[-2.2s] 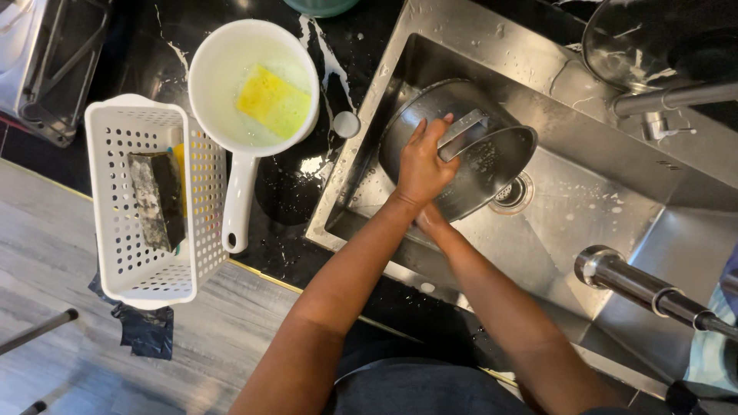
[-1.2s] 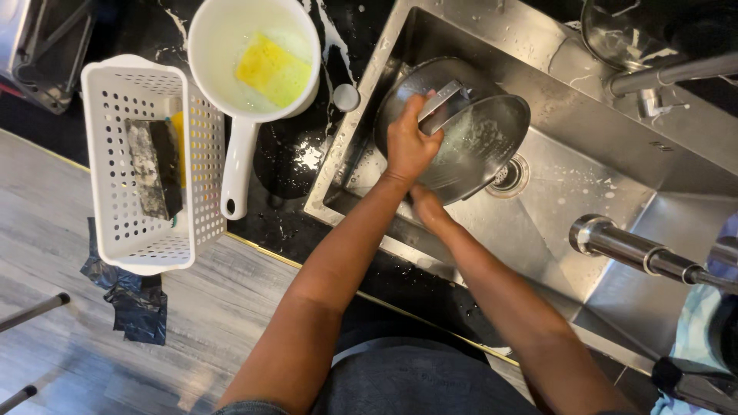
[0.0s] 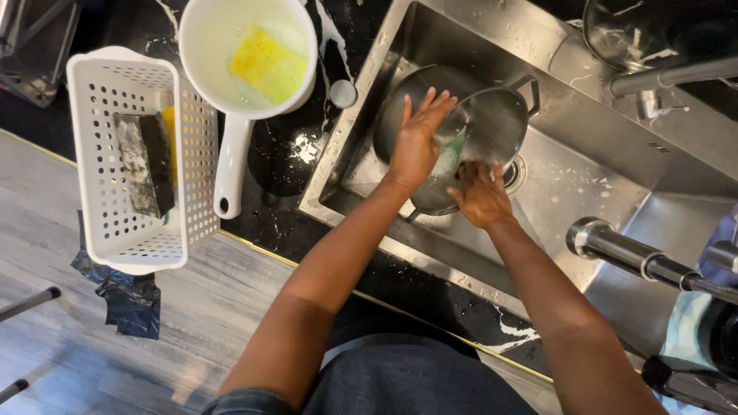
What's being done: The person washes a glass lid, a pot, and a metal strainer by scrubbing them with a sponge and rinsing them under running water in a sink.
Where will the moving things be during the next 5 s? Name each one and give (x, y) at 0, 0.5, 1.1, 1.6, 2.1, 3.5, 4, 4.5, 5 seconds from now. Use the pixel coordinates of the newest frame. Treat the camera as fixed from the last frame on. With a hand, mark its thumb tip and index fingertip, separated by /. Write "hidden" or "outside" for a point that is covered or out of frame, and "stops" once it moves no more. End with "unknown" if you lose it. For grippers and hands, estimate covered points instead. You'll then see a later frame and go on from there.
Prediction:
stainless steel pot with two handles: (452, 138) (430, 136) (432, 128) (431, 132) (433, 132) (430, 137) (435, 132) (436, 135) (445, 139)
left hand: (423, 135)/(451, 96) (450, 128)/(471, 101) (448, 133)/(471, 102) (447, 129)/(473, 101) (459, 130)/(481, 108) (449, 122)/(475, 101) (445, 120)/(471, 98) (445, 128)/(474, 104) (430, 133)/(421, 87)
right hand: (439, 192)/(448, 179) (423, 193)/(425, 171) (415, 177)/(411, 153) (402, 195)/(397, 172) (393, 219)/(390, 193) (440, 175)/(444, 146) (394, 192)/(396, 173) (380, 206)/(377, 187) (400, 194)/(398, 185)

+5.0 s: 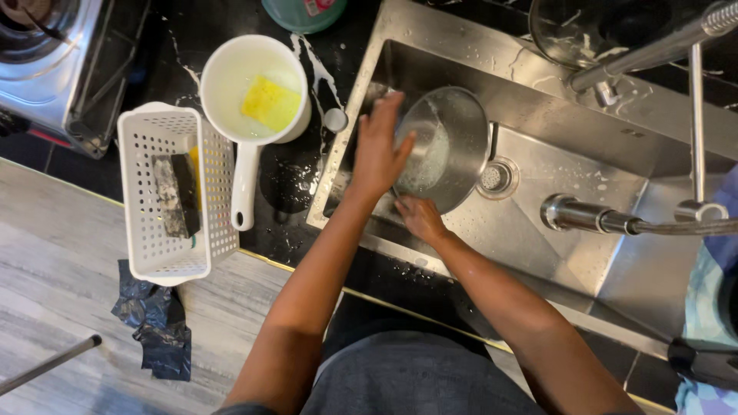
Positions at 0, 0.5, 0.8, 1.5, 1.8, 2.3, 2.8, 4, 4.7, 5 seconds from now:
stainless steel pot with two handles: (431, 148) (412, 152) (417, 157) (412, 151) (416, 151) (420, 151) (421, 149) (410, 152) (418, 148) (417, 153)
left hand: (414, 142)/(399, 104) (421, 152)/(416, 117) (437, 143)/(436, 111) (433, 133)/(430, 104) (429, 145)/(430, 110) (431, 129)/(436, 102) (434, 138)/(441, 114) (441, 119)/(426, 112) (435, 144)/(427, 105) (437, 147)/(430, 110)
right hand: (400, 205)/(397, 198) (399, 207)/(389, 198) (443, 169)/(439, 144) (443, 150)/(432, 130) (381, 216)/(373, 207) (422, 207)/(419, 188) (450, 185)/(456, 155) (462, 143)/(436, 132) (422, 213)/(415, 208) (448, 158)/(445, 145)

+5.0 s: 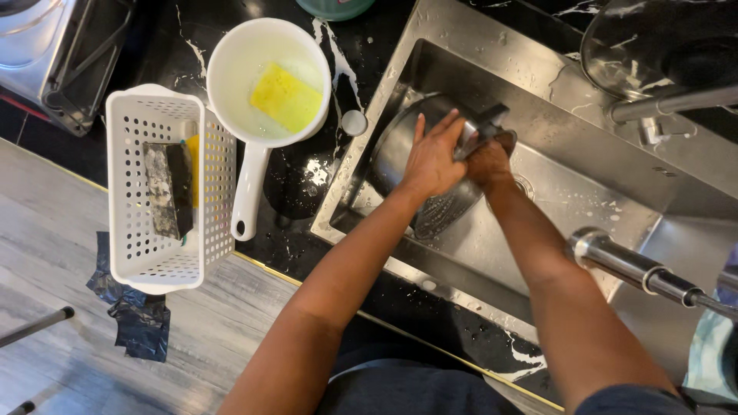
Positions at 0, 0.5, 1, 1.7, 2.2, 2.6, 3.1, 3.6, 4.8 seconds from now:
stainless steel pot with two handles: (438, 161) (438, 159) (437, 159) (460, 189) (456, 186) (460, 182) (460, 187) (451, 190) (447, 185)
dark green scouring pad: hidden hidden hidden (467, 189) (462, 170) (470, 167) hidden hidden hidden
left hand: (461, 159)/(460, 117) (477, 166)/(470, 127) (469, 222)/(463, 214) (443, 161)/(424, 180) (441, 158)/(422, 171) (439, 158)/(422, 173) (436, 164)/(421, 177) (455, 149)/(435, 163) (447, 150)/(426, 167)
right hand: (464, 164)/(463, 149) (407, 213)/(406, 207) (468, 226)/(472, 213) (450, 212)/(463, 183) (437, 189)/(461, 157) (432, 179)/(469, 147) (455, 186)/(482, 159) (440, 225)/(459, 194) (459, 180)/(490, 147)

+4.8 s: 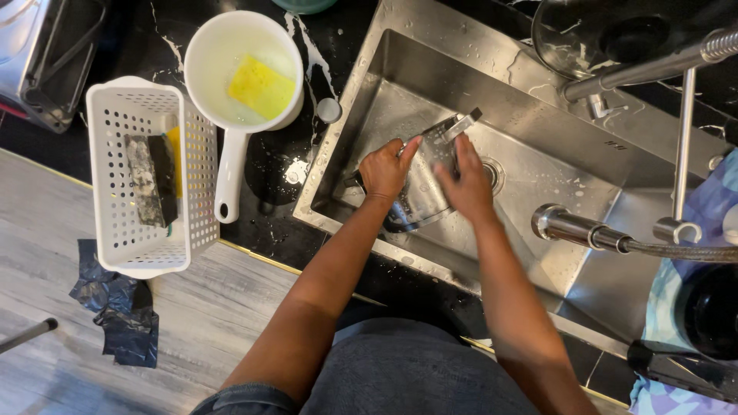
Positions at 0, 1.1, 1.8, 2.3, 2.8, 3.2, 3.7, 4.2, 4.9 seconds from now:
stainless steel pot with two handles: (421, 173) (427, 173) (438, 164) (433, 150) (415, 170) (407, 169) (408, 165) (414, 165) (404, 166)
left hand: (419, 140)/(400, 158) (413, 140)/(401, 159) (458, 162)/(444, 144) (445, 163)/(418, 152) (412, 143)/(406, 159) (404, 149)/(404, 168) (397, 151)/(399, 170) (387, 148)/(390, 163) (387, 145)/(379, 152)
right hand: (432, 168)/(458, 135) (449, 186)/(455, 160) (491, 173)/(497, 165) (414, 187)/(421, 157) (466, 171)/(471, 154) (447, 130)/(451, 114) (442, 117)/(443, 104) (419, 196)/(415, 169) (445, 162)/(447, 142)

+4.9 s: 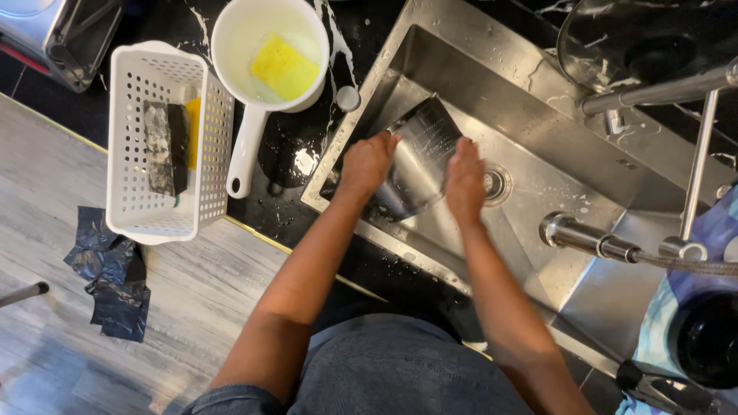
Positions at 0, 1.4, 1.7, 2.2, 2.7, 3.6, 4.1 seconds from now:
stainless steel pot with two handles: (413, 159) (426, 164) (428, 167) (428, 165) (431, 164) (436, 163) (421, 166)
dark green scouring pad: hidden (442, 143) (449, 141) (460, 138) (463, 170) (460, 172) (463, 151)
left hand: (399, 135)/(389, 142) (413, 140)/(405, 153) (413, 139)/(404, 155) (415, 142)/(405, 154) (416, 140)/(400, 150) (423, 135)/(402, 153) (458, 117)/(443, 128)
right hand: (454, 159)/(457, 139) (435, 154)/(443, 127) (468, 118)/(464, 108) (440, 155)/(449, 134) (451, 184)/(455, 159) (446, 179)/(453, 160) (451, 169)/(464, 150)

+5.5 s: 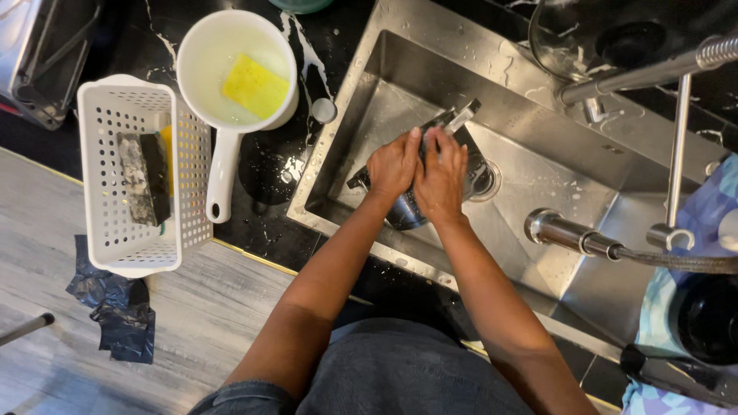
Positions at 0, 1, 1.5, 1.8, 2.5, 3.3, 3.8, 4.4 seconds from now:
dark green scouring pad: (436, 143) (458, 171) (466, 143) (463, 148) hidden hidden (461, 165) (464, 140)
left hand: (413, 132)/(415, 142) (434, 137)/(418, 152) (432, 140)/(416, 152) (432, 140)/(415, 156) (435, 140)/(417, 156) (466, 170)/(429, 156) (423, 193)/(418, 172) (407, 188)/(388, 169)
right hand: (418, 156)/(433, 129) (449, 184)/(456, 159) (464, 148)/(458, 140) (462, 154)/(458, 140) (474, 193)/(474, 179) (399, 210)/(409, 181) (449, 184)/(460, 158) (461, 151)/(460, 124)

